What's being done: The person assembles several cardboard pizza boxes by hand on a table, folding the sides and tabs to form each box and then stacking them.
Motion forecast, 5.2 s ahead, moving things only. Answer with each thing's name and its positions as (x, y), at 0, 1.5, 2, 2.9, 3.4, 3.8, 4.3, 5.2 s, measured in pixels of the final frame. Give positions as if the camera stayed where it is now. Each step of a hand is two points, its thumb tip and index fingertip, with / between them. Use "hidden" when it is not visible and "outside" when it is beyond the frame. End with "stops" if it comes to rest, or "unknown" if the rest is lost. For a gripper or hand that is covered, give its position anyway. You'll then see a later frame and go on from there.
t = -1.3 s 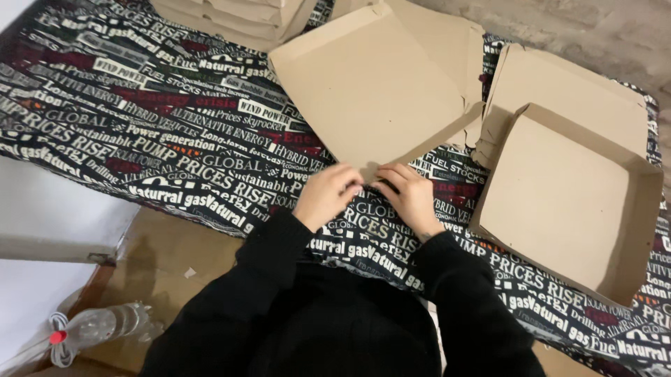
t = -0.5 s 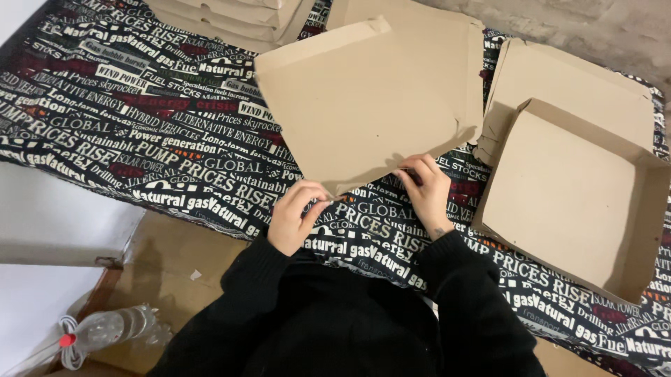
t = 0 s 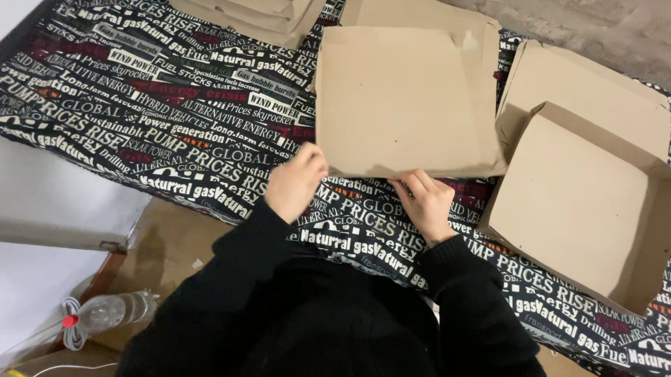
cardboard pizza box lid: (401, 103) (383, 130) (395, 133) (399, 147) (385, 124) (393, 143) (391, 135) (408, 154)
left hand: (323, 170)/(318, 172) (325, 220)/(322, 220) (323, 204)/(320, 206) (312, 201)/(310, 190) (280, 162)/(278, 161) (326, 193)/(333, 179) (320, 219)/(317, 217) (306, 200)/(307, 162)
right hand: (394, 179)/(400, 178) (367, 209)/(372, 208) (363, 212)/(368, 213) (374, 228)/(377, 221) (456, 226)/(431, 210) (386, 232)/(388, 232) (384, 219)/(386, 217) (473, 241)/(463, 230)

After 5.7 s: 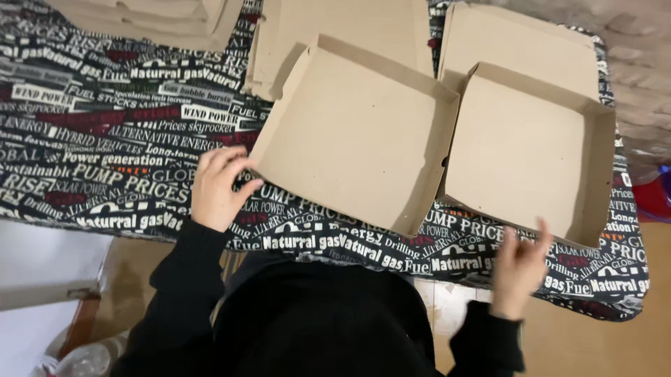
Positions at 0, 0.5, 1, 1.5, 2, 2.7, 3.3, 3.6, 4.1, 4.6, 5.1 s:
cardboard pizza box lid: (356, 134) (346, 147) (329, 148) (225, 81) outside (366, 28) (365, 140) (369, 142) (372, 139) (368, 142) (366, 139)
cardboard pizza box base: (529, 152) (524, 152) (527, 171) (496, 161) (387, 159) (403, 144) hidden hidden hidden hidden hidden
left hand: (263, 184)/(254, 165) (262, 218)/(257, 222) (254, 190)/(204, 163) (134, 128)/(63, 109) outside (301, 135)/(278, 86) (400, 252)/(411, 254) (406, 256)/(419, 254) (409, 262)/(416, 261) (417, 262)/(411, 261) (431, 250)/(418, 254)
right hand: (510, 232)/(535, 221) (581, 244)/(579, 250) (583, 266)/(603, 250) (550, 266)/(577, 234) (460, 245)/(477, 210) (419, 240)/(455, 211) (392, 246)/(421, 217) (406, 244)/(412, 214) (488, 150)/(469, 144) (466, 106)/(474, 111) (459, 108)/(462, 117)

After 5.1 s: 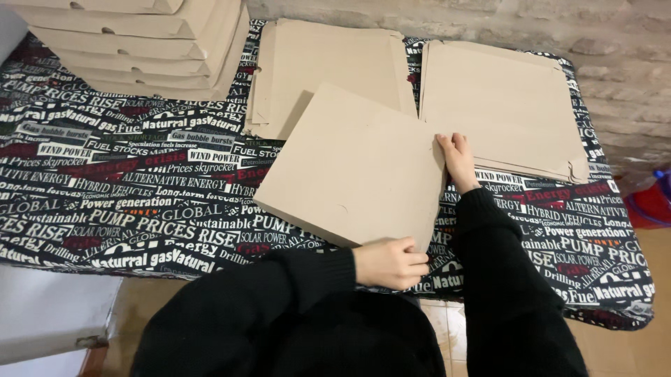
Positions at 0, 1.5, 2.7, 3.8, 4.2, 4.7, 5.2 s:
cardboard pizza box lid: (354, 168) (351, 164) (346, 162) (299, 105) outside outside outside
left hand: (422, 268)/(410, 272) (425, 276)/(418, 277) (284, 196)/(266, 172) (139, 205)/(162, 165) (49, 44)/(8, 45) outside outside
right hand: (439, 133)/(444, 141) (424, 154)/(449, 138) (409, 251)/(430, 221) (373, 194)/(356, 187) (257, 161)/(259, 116) (281, 134)/(281, 107) (223, 21)/(238, 12)

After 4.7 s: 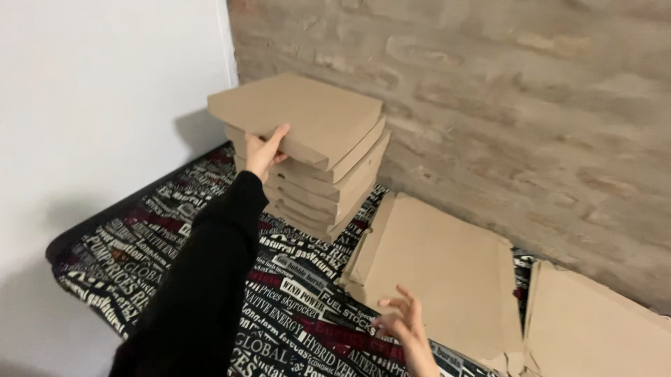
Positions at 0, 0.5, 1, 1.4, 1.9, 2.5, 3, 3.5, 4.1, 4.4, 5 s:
cardboard pizza box lid: (297, 115) (313, 120) (322, 121) (316, 120) (319, 129) stops
cardboard pizza box base: (598, 333) (598, 333) (598, 333) (598, 333) (598, 333) (598, 333) (598, 333) (639, 359) outside (507, 365) outside
left hand: (287, 125)/(266, 129) (234, 103)/(224, 114) (250, 107)/(258, 110) (229, 106)/(252, 110) (234, 144)/(243, 152) (240, 207)/(249, 202) outside outside outside/(377, 369) outside/(410, 360) outside
right hand: (387, 314)/(394, 285) (383, 214)/(391, 203) (365, 151)/(369, 152) (363, 165)/(371, 166) (353, 192)/(359, 202) outside/(568, 346) outside outside outside outside outside

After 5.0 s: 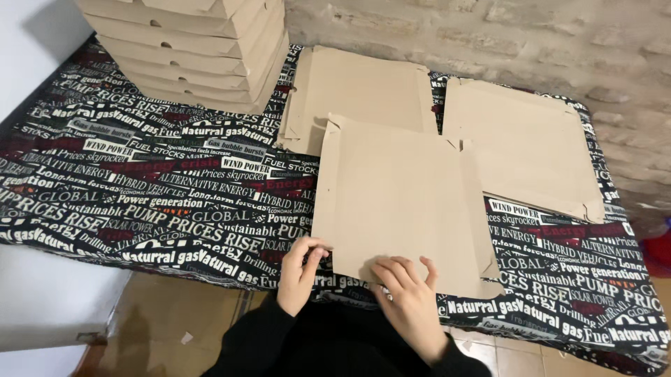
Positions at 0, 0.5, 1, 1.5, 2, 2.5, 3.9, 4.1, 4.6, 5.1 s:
cardboard pizza box base: (404, 204) (400, 190) (406, 189) (390, 183) (424, 210) (411, 196) (405, 214) (404, 207) (393, 188) (416, 203)
left hand: (322, 246)/(326, 250) (327, 246)/(323, 246) (335, 242)/(330, 241) (301, 209)/(303, 194) (354, 279)/(369, 265) (332, 257)/(341, 256) (337, 264)/(341, 263) (336, 281)/(340, 281) (323, 249)/(321, 249) (342, 225)/(335, 201)
right hand: (372, 289)/(372, 264) (373, 250)/(373, 253) (367, 247)/(368, 251) (421, 273)/(427, 271) (359, 280)/(360, 275) (386, 259)/(390, 259) (373, 318)/(376, 267) (378, 290)/(379, 280) (426, 267)/(426, 262) (397, 288)/(399, 284)

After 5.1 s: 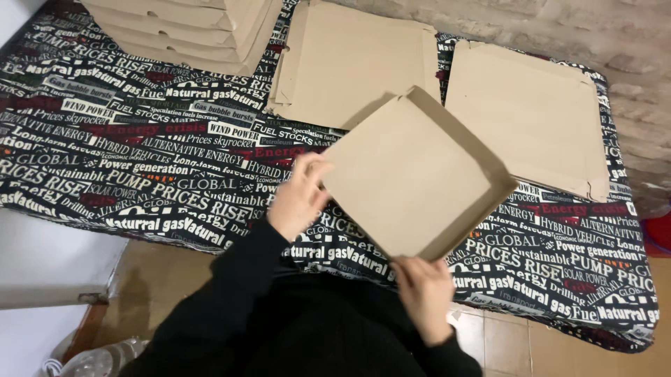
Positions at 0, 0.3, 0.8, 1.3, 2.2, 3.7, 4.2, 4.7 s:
cardboard pizza box base: (417, 176) (404, 169) (391, 169) (400, 175) (436, 188) (544, 192) stops
cardboard pizza box lid: (356, 63) (356, 63) (356, 63) (356, 63) (356, 63) outside (390, 36) (350, 112)
left hand: (337, 197)/(332, 171) (361, 265)/(367, 244) (343, 250)/(339, 252) (333, 245)/(330, 248) (341, 208)/(329, 183) (273, 22)/(289, 17) (304, 105)/(287, 69) (304, 179)/(306, 150)
right hand: (392, 262)/(394, 258) (376, 250)/(374, 246) (411, 239)/(414, 240) (407, 249)/(408, 251) (434, 261)/(438, 264) (515, 274)/(560, 267) (386, 207)/(393, 184) (361, 182)/(362, 182)

